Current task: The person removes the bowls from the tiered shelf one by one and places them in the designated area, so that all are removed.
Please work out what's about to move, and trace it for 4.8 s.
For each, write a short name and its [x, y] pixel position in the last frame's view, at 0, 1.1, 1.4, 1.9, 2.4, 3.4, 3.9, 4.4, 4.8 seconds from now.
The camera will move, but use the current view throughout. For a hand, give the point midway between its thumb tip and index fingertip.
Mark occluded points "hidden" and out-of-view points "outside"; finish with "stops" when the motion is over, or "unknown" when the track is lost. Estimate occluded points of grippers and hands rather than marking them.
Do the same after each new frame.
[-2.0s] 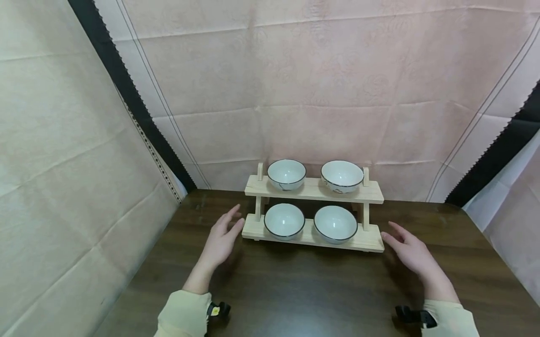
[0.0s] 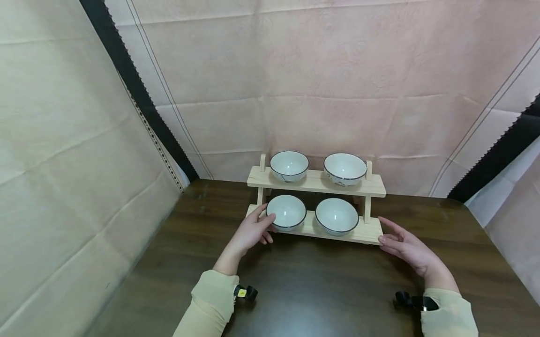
white bowl with dark rim: [286, 213] [286, 214] [286, 214] [285, 214] [282, 215] [291, 226] [298, 234] [310, 246] [325, 256]
left hand: [271, 209] [269, 209] [269, 210] [268, 210] [266, 210] [276, 220] [281, 226] [294, 236] [308, 245]

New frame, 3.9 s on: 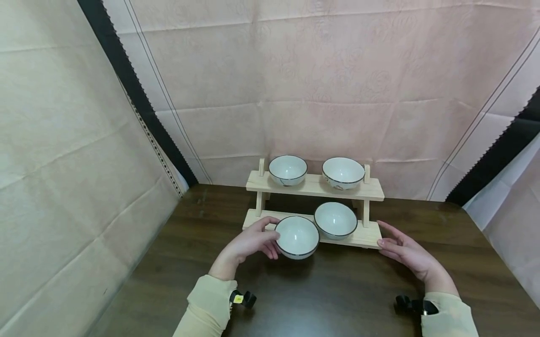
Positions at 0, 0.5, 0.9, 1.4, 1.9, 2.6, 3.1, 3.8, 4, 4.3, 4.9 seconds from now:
white bowl with dark rim: [297, 238] [309, 249] [324, 259] [349, 270] [363, 275] stops
left hand: [280, 230] [293, 240] [307, 248] [332, 257] [346, 261] [348, 264] [348, 263] [348, 263] [347, 263] [346, 263] [342, 260]

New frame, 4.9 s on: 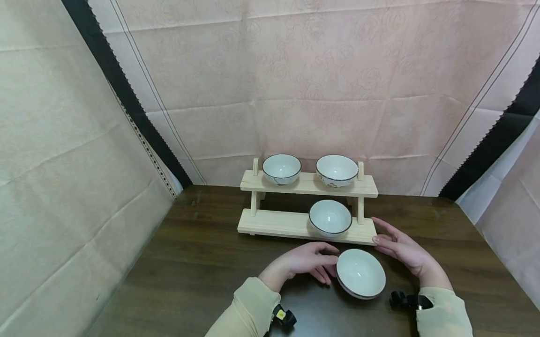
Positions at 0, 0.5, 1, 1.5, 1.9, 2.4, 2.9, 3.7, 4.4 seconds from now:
left hand: [337, 257] [333, 253] [323, 238] [307, 216] [310, 211] [312, 211] [315, 214] stops

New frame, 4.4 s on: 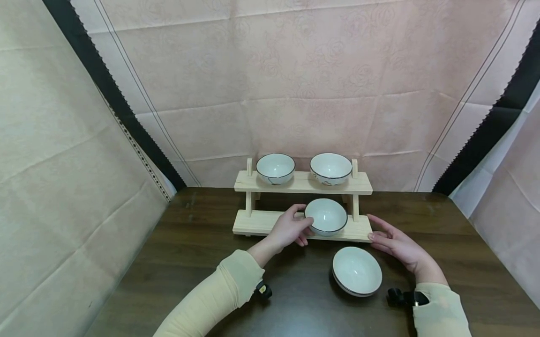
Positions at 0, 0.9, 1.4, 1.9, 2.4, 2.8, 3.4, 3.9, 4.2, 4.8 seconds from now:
white bowl with dark rim: [326, 217] [326, 217] [325, 217] [322, 219] [313, 219] [312, 230] [299, 249] [304, 264] [305, 266] [306, 268]
left hand: [310, 213] [309, 213] [308, 213] [305, 214] [296, 217] [294, 227] [283, 242] [288, 254] stops

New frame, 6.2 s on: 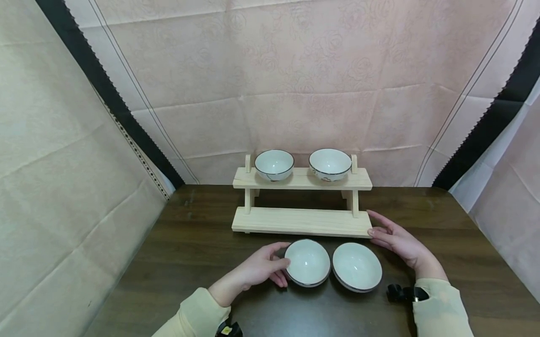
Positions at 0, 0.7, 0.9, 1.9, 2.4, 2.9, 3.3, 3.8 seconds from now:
left hand: [290, 254] [290, 253] [289, 252] [289, 255] [288, 256] [287, 253] [283, 244] [270, 217]

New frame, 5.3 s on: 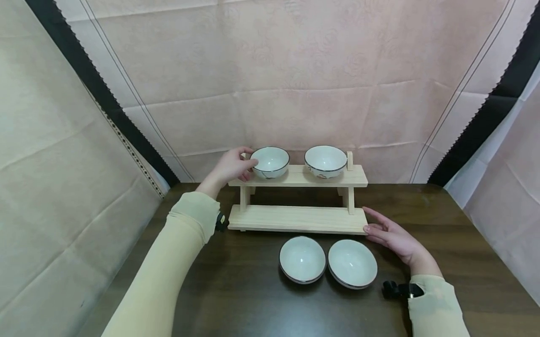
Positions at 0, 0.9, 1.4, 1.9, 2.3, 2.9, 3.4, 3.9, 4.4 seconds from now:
white bowl with dark rim: [270, 162] [269, 162] [270, 162] [270, 163] [269, 163] [267, 164] [263, 172] [260, 193] [259, 224]
left hand: [255, 157] [253, 157] [253, 157] [253, 157] [253, 158] [250, 160] [245, 167] [243, 189] [244, 217]

